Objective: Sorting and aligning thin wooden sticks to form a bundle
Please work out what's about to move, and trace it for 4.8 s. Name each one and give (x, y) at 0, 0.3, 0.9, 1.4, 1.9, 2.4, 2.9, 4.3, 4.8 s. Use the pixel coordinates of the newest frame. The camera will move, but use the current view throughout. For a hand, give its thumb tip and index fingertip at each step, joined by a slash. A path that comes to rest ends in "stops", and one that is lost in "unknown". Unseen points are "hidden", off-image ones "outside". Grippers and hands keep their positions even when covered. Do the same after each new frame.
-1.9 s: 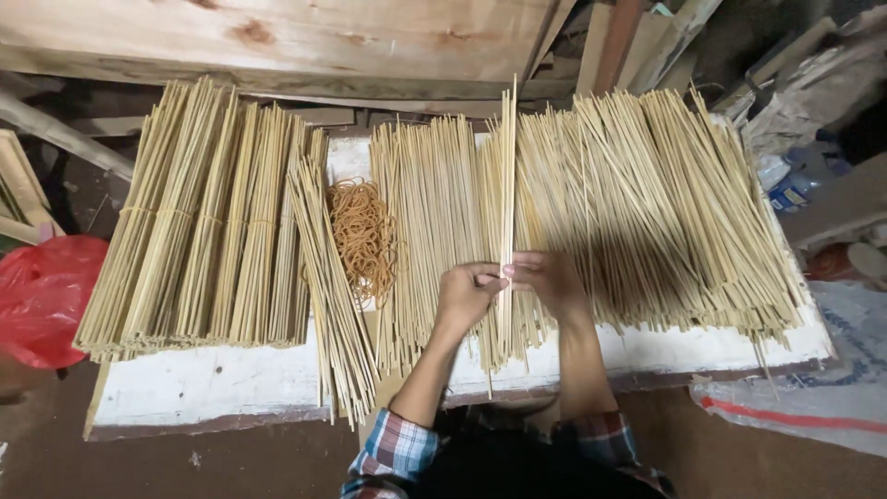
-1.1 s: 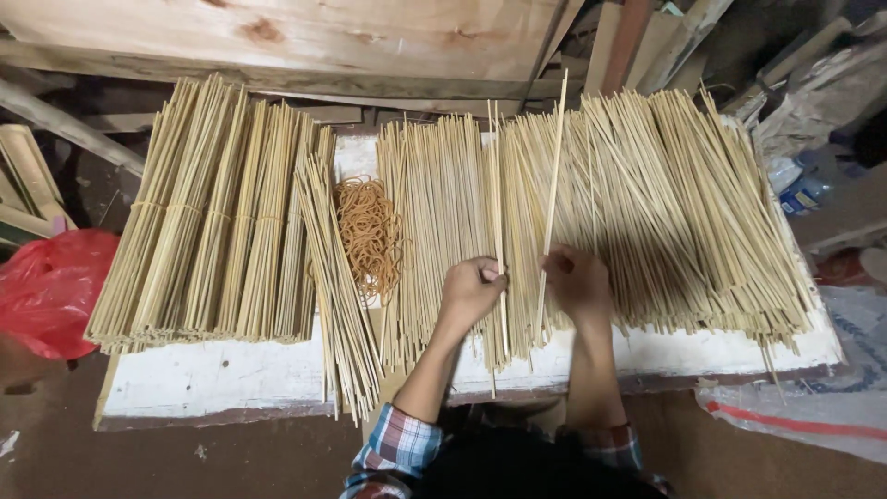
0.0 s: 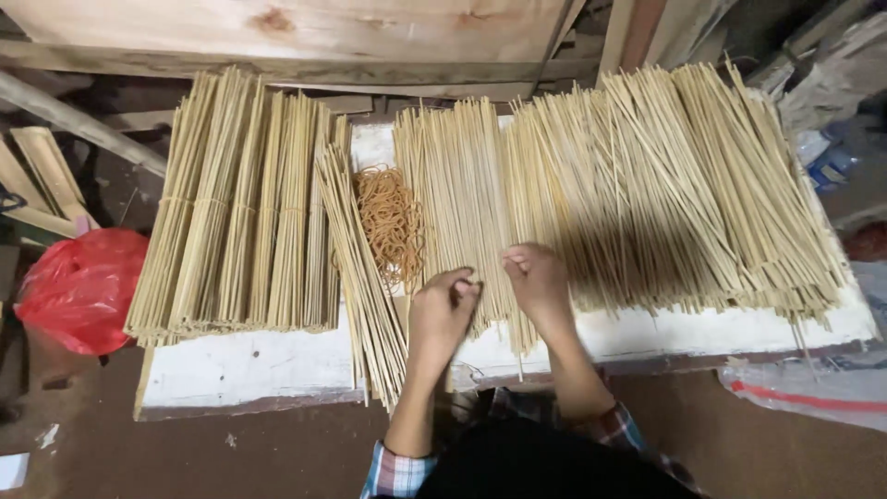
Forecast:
small bunch of thin wooden sticks: hidden hidden (524, 225) (538, 196) (464, 220) (355, 246) hidden hidden hidden
small bunch of thin wooden sticks: hidden hidden hidden hidden hidden hidden hidden (519, 223) (501, 230)
left hand: (481, 292)/(480, 278) (524, 266)/(531, 260) (528, 268)/(529, 260) (539, 281)/(539, 261) (469, 300)/(459, 284) (383, 315)/(369, 298) (514, 278)/(512, 271) (519, 285)/(516, 273) (501, 282)/(493, 274)
right hand: (505, 262)/(505, 255) (525, 268)/(531, 259) (523, 262)/(532, 249) (534, 263)/(540, 249) (481, 279)/(489, 259) (390, 301)/(392, 288) (508, 269)/(519, 256) (519, 258)/(517, 252) (507, 273)/(514, 257)

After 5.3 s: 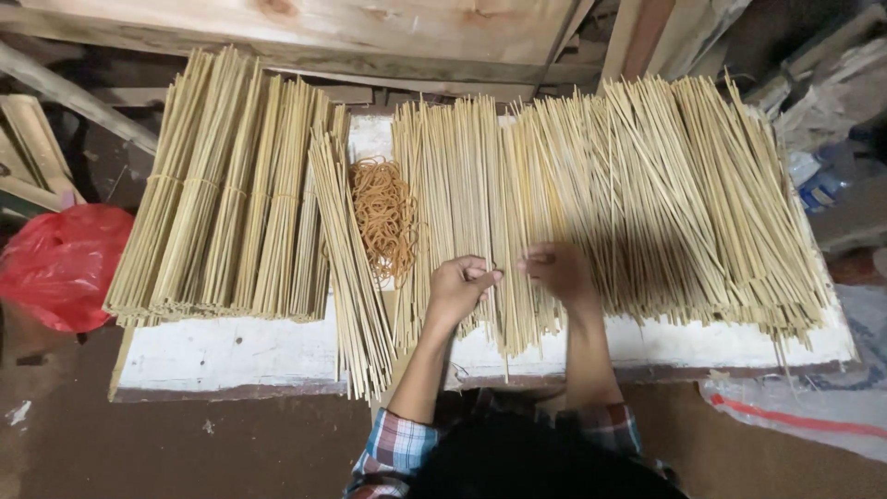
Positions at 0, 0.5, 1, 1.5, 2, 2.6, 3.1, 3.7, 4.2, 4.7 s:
small bunch of thin wooden sticks: (502, 222) (526, 208) (340, 259) hidden hidden hidden hidden hidden hidden hidden
small bunch of thin wooden sticks: hidden hidden hidden hidden hidden (507, 230) (522, 210) (524, 201) (520, 218) (436, 235)
left hand: (496, 279)/(489, 270) (506, 286)/(503, 273) (361, 324)/(345, 309) (486, 291)/(482, 283) (502, 286)/(497, 280) (513, 294)/(508, 282) (522, 288)/(521, 272) (519, 285)/(515, 271) (509, 280)/(506, 267) (430, 306)/(420, 278)
right hand: (526, 266)/(528, 254) (539, 274)/(548, 271) (355, 308)/(358, 274) (516, 266)/(522, 264) (501, 266)/(511, 257) (503, 269)/(509, 254) (526, 269)/(526, 256) (525, 273)/(528, 259) (548, 271)/(548, 261) (451, 276)/(452, 262)

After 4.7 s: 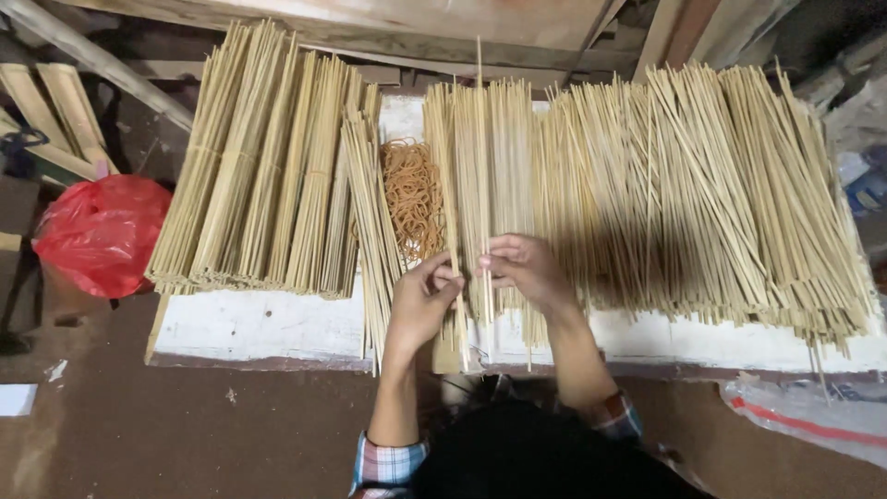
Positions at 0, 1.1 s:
left hand: (461, 285)/(452, 257) (537, 248)/(538, 246)
right hand: (483, 258)/(483, 244) (553, 253)/(553, 246)

